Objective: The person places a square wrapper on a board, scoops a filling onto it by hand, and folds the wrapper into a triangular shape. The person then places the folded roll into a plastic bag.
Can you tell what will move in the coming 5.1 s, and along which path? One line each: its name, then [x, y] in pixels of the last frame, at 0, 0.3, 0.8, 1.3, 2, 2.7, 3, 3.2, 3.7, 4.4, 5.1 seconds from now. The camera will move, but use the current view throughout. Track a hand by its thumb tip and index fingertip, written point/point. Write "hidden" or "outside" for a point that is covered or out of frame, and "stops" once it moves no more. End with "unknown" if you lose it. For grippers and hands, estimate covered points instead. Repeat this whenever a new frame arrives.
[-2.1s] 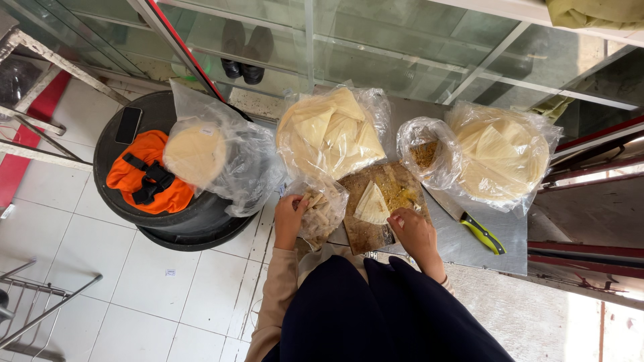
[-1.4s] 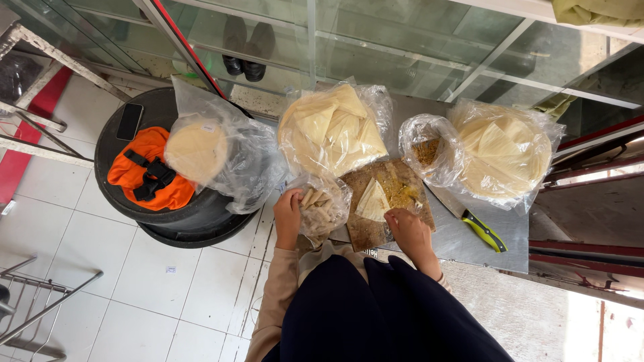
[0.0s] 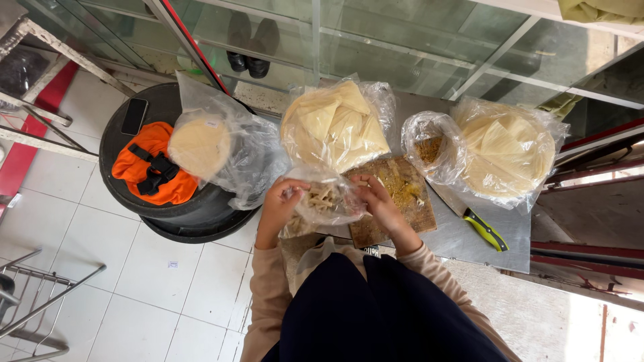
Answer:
triangular pastry wrapper: [374, 201] [374, 201] [374, 201] [374, 201] [374, 201] [390, 198] [393, 200] [393, 201] [392, 200] [389, 196] [385, 196]
left hand: [301, 192]/[305, 188] [298, 199]/[292, 193] [283, 207]/[286, 202] [274, 193]/[276, 200] [290, 215]/[288, 207] [372, 215]/[367, 203] [370, 215]/[366, 203] [370, 211]/[368, 207] [369, 211]/[366, 206] [371, 216]/[366, 208] [365, 214]/[360, 209]
right hand: [357, 191]/[353, 181] [339, 193]/[335, 186] [349, 175]/[339, 169] [353, 164]/[349, 157] [406, 191]/[405, 180] [396, 200]/[393, 187] [444, 174]/[442, 169] [430, 154]/[424, 154] [425, 150]/[421, 147] [380, 202]/[379, 200] [388, 206]/[384, 201]

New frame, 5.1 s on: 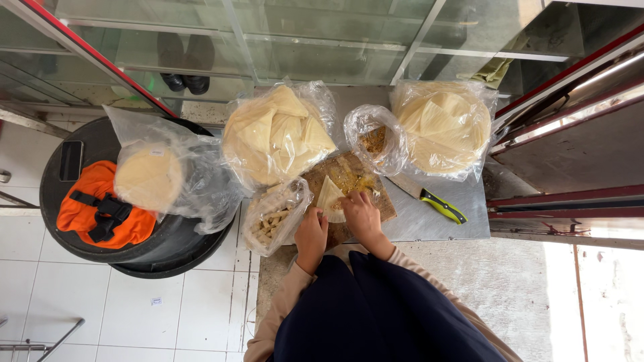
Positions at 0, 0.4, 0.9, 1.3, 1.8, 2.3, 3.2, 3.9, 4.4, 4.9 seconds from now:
right hand: [346, 205]/[341, 201] [355, 222]/[341, 201] [357, 195]/[348, 183] [358, 200]/[351, 192] [348, 185]/[344, 186] [366, 141]/[364, 141] [371, 143]/[373, 142] [341, 206]/[338, 204] [370, 157]/[368, 154] [376, 143]/[374, 146]

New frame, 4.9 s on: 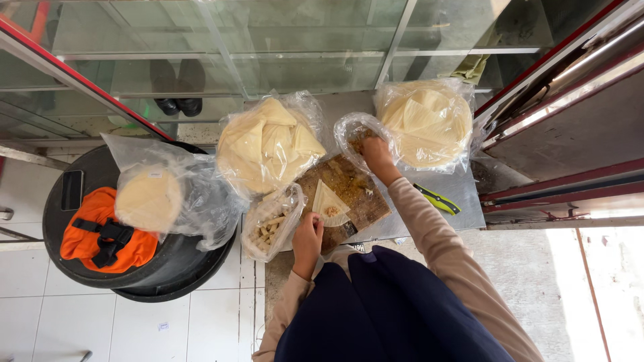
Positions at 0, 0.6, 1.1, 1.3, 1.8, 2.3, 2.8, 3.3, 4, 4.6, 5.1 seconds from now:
left hand: [322, 221]/[318, 218] [322, 222]/[317, 217] [323, 225]/[317, 216] [324, 225]/[317, 216] [335, 223]/[329, 218] [331, 226]/[329, 218] [329, 223]/[328, 220] [329, 213]/[327, 212] stops
right hand: [365, 145]/[364, 149] [335, 210]/[331, 210] [343, 224]/[350, 213] [343, 220]/[347, 218] [341, 229]/[338, 218] [339, 220]/[337, 215] [341, 224]/[338, 216] [340, 211]/[339, 207] [339, 209]/[338, 205] [340, 212]/[337, 207] [335, 206]/[336, 202]

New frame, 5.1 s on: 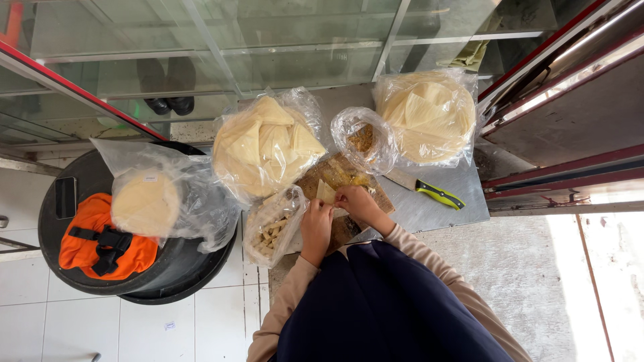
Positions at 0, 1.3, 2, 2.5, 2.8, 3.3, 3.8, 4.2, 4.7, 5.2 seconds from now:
left hand: [332, 210]/[331, 207] [333, 203]/[331, 203] [332, 203]/[331, 201] [332, 198]/[330, 198] [329, 199]/[330, 197] [330, 194]/[327, 193] [328, 199]/[326, 193] [322, 199]/[323, 189] stops
right hand: [336, 205]/[338, 201] [335, 200]/[336, 201] [333, 199]/[335, 197] [339, 196]/[336, 194] [336, 198]/[334, 195] [335, 194]/[332, 190] [331, 192]/[331, 191] [330, 193]/[328, 188] [329, 187]/[328, 183] [326, 182]/[325, 177]

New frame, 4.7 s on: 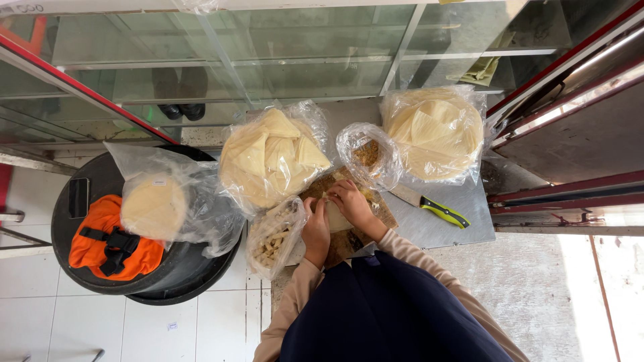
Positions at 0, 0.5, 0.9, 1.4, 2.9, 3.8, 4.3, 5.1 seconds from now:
triangular pastry wrapper: [325, 196] [322, 195] [325, 188] [283, 222] hidden hidden hidden hidden
left hand: [326, 208]/[324, 198] [325, 211]/[320, 199] [329, 223]/[323, 218] [323, 225]/[314, 213] [327, 229]/[325, 219] [328, 230]/[320, 220] [330, 230]/[323, 224] [329, 232]/[323, 225]
right hand: [330, 198]/[330, 194] [328, 193]/[327, 188] [325, 190]/[330, 186] [290, 227]/[282, 220] [345, 222]/[325, 206] [342, 200]/[349, 197] [365, 153]/[364, 150] [370, 159]/[371, 158]

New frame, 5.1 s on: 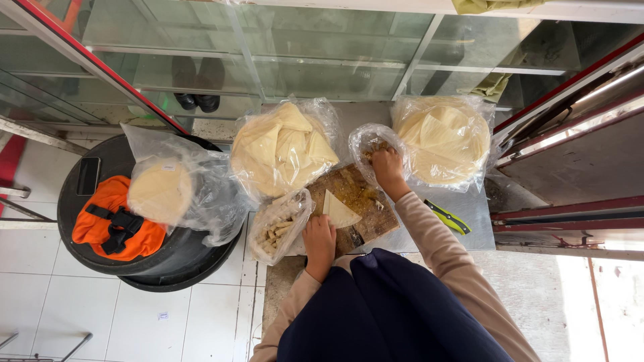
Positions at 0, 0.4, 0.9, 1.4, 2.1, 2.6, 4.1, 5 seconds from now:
right hand: [379, 160]/[381, 159] [378, 160]/[379, 161] [380, 162]/[383, 161] [370, 165]/[371, 163] [346, 214]/[340, 211] [345, 213]/[345, 212] [345, 215]/[350, 214] [375, 161]/[375, 158]

